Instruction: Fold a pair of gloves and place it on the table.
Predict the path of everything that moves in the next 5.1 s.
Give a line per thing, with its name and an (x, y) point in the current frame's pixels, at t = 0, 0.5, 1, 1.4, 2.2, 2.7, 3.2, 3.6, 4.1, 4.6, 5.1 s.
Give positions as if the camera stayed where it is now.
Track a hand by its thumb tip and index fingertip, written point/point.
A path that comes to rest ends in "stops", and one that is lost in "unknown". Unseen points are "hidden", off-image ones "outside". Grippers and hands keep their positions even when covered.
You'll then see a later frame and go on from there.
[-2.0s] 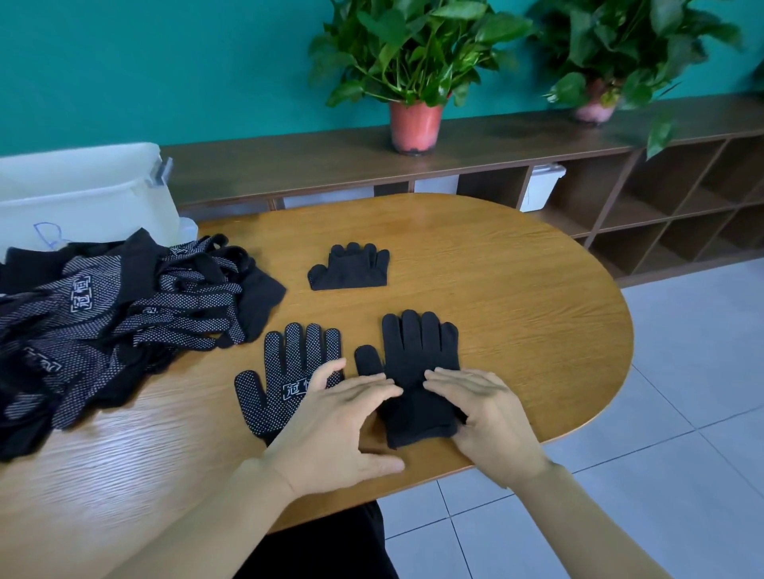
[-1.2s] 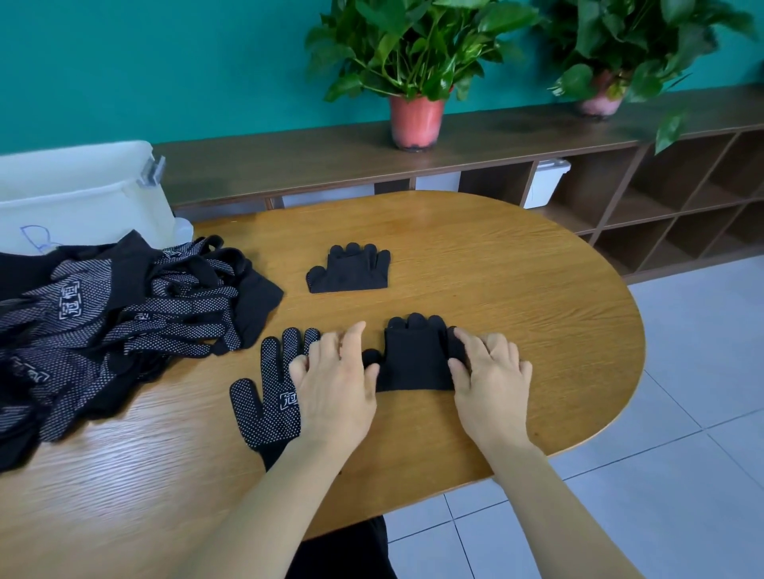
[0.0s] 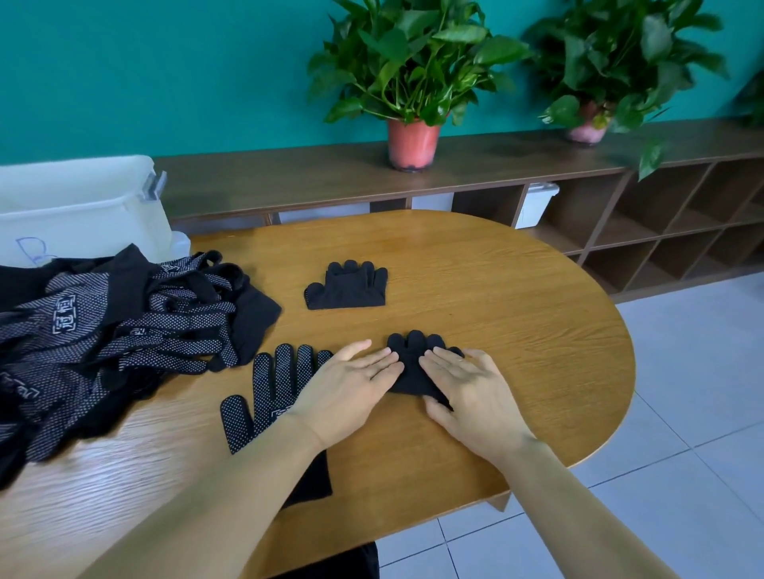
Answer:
pair of black gloves: (413, 364) (393, 326) (355, 250) (352, 295) (398, 276) (455, 255) (460, 249) stops
folded pair of black gloves: (349, 288) (349, 288) (349, 288) (349, 288) (394, 273) (451, 251) hidden hidden hidden hidden hidden
black dotted glove: (69, 313) (69, 313) (69, 313) (69, 313) (69, 313) (69, 313) (69, 313) (69, 313) (69, 313) (69, 313) (92, 285)
left hand: (371, 390)/(395, 364) (350, 336)/(371, 311) (307, 246)/(326, 222) (317, 317)/(335, 287) (361, 318)/(376, 294) (426, 257)/(444, 239) (365, 265)/(382, 233) (235, 358)/(258, 323) (102, 355)/(136, 348) (133, 336)/(121, 314) (77, 292)/(74, 278)
right hand: (424, 392)/(425, 360) (431, 348)/(407, 313) (378, 246)/(361, 228) (375, 291)/(356, 273) (415, 302)/(402, 284) (474, 270)/(460, 257) (462, 293)/(446, 265) (349, 325)/(331, 297) (214, 327)/(206, 328) (136, 299)/(135, 293) (114, 271)/(82, 240)

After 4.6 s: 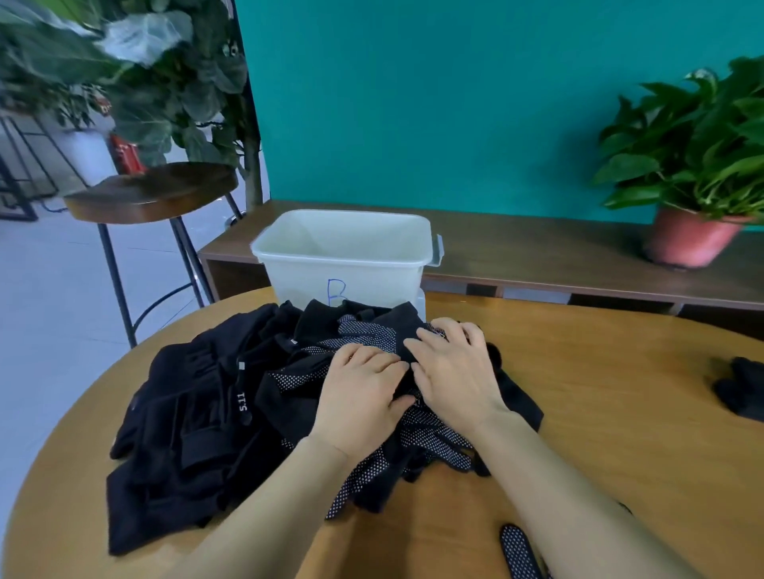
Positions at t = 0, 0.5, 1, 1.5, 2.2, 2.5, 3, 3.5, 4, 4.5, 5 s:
black dotted glove: (364, 334) (394, 345) (436, 359) (578, 570) outside (631, 464) (604, 492) (599, 575) (627, 471) (600, 399) (615, 491)
left hand: (409, 404)/(404, 378) (398, 357)/(395, 341) (434, 291)/(424, 290) (551, 499)/(538, 520) (621, 526)/(639, 553) (622, 411)/(600, 430) (579, 449)/(568, 473) outside (610, 424)/(586, 447) (589, 358)/(586, 382) (600, 503)/(578, 521)
right hand: (418, 366)/(416, 358) (424, 342)/(406, 305) (470, 317)/(479, 224) (625, 518)/outside (740, 555)/outside (671, 419)/(688, 461) (633, 460)/(657, 496) outside (665, 437)/(696, 483) (622, 363)/(628, 393) (641, 502)/(666, 530)

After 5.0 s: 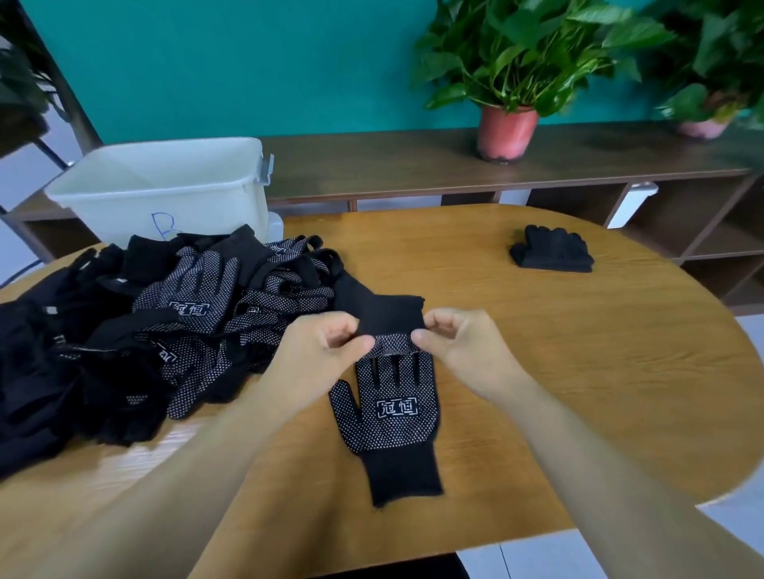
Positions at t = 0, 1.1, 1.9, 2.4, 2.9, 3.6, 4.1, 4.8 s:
black dotted glove: (396, 420) (396, 420) (396, 420) hidden hidden hidden (404, 421) (402, 386)
black dotted glove: (392, 331) (400, 409) (401, 413) (396, 421) (396, 421) (396, 421) (401, 421) (399, 388)
left hand: (376, 340)/(355, 355) (350, 471)/(379, 441) (354, 456)/(377, 448) (363, 392)/(386, 355) (365, 413)/(355, 354) (379, 512)/(375, 446) (390, 496)/(385, 480) (376, 398)/(354, 357)
right hand: (411, 333)/(424, 347) (442, 446)/(419, 445) (440, 451)/(414, 451) (418, 383)/(412, 349) (407, 404)/(427, 352) (437, 467)/(448, 405) (407, 494)/(412, 432) (415, 393)/(427, 368)

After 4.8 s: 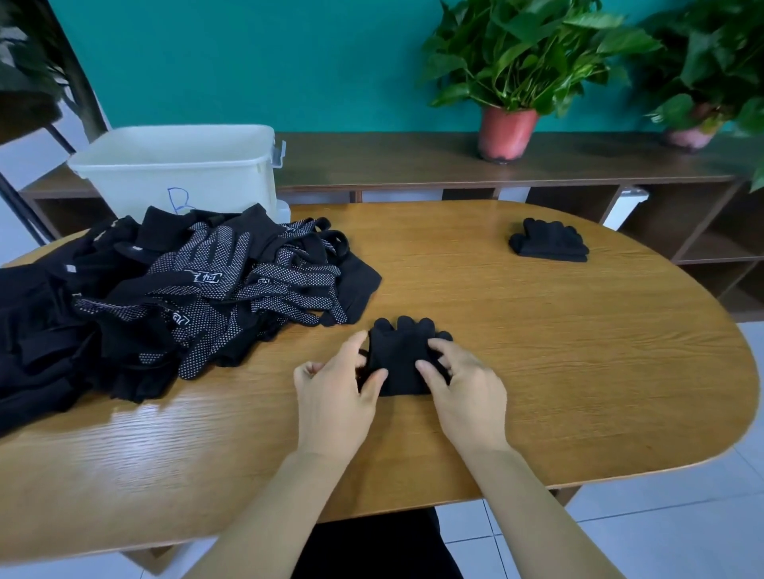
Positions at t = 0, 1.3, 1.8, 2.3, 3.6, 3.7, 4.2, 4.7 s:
black dotted glove: (405, 362) (448, 277) hidden hidden hidden hidden hidden hidden
black dotted glove: (405, 356) (449, 273) stops
black dotted glove: (208, 270) (208, 270) (208, 270) (208, 270) (236, 248) (260, 267) (356, 298) (391, 391)
left hand: (383, 363)/(362, 324) (447, 307)/(438, 275) (391, 333)/(391, 305) (200, 311)/(216, 289) (176, 230)/(189, 206) (187, 243)/(215, 207) (269, 251)/(302, 225) (359, 284)/(343, 322)
right hand: (420, 361)/(431, 338) (467, 301)/(455, 287) (452, 313)/(445, 295) (257, 297)/(251, 284) (254, 191)/(253, 206) (280, 199)/(279, 222) (372, 218)/(379, 260) (411, 288)/(451, 341)

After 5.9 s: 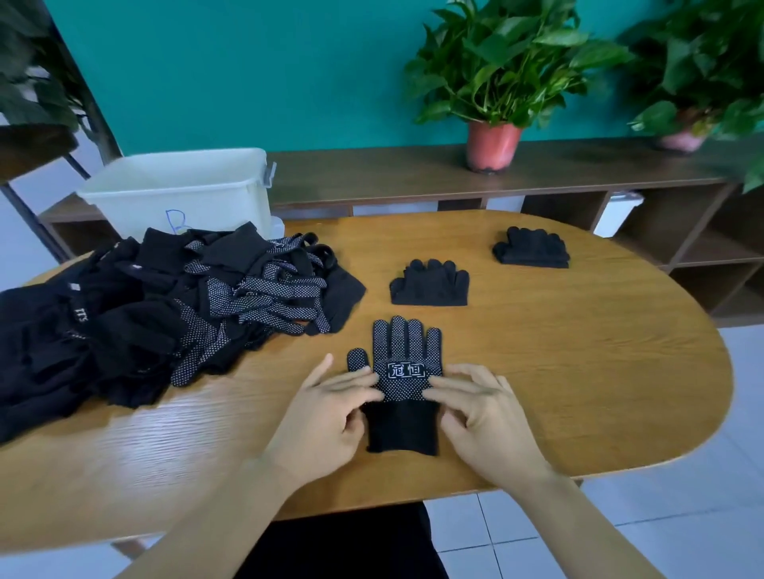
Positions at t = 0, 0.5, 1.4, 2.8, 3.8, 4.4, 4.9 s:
black dotted glove: hidden hidden (205, 266) (166, 253) (341, 352) (399, 288) (404, 310)
left hand: (358, 415)/(386, 397) (398, 405)/(389, 354) (185, 335)/(197, 316) (157, 216)/(151, 213) (307, 283)/(324, 297) (375, 245)/(384, 255) (394, 277)/(375, 304)

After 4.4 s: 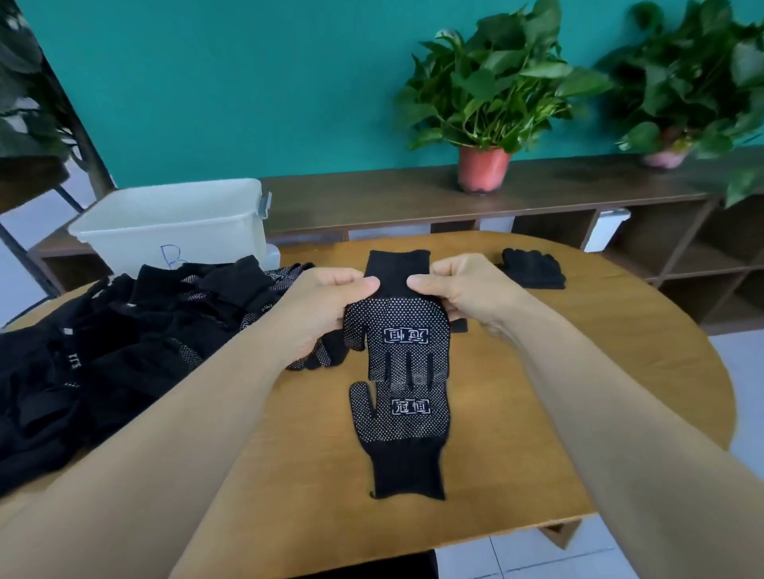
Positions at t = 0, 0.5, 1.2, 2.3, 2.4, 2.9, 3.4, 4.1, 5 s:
black dotted glove: (402, 325) (407, 344) (409, 283) (407, 391) (407, 395) (405, 410) (406, 416) (407, 423) (407, 423)
left hand: (376, 282)/(385, 290) (396, 311)/(376, 337) (390, 253)/(393, 267) (386, 438)/(379, 444) (385, 437)/(380, 442) (368, 446)/(384, 445) (366, 449)/(386, 452) (396, 417)/(395, 368) (389, 476)/(385, 414)
right hand: (407, 282)/(423, 295) (411, 317)/(435, 329) (415, 248)/(429, 272) (431, 454)/(414, 422) (431, 465)/(412, 433) (443, 442)/(414, 439) (444, 446)/(417, 447) (412, 419)/(419, 369) (452, 445)/(456, 413)

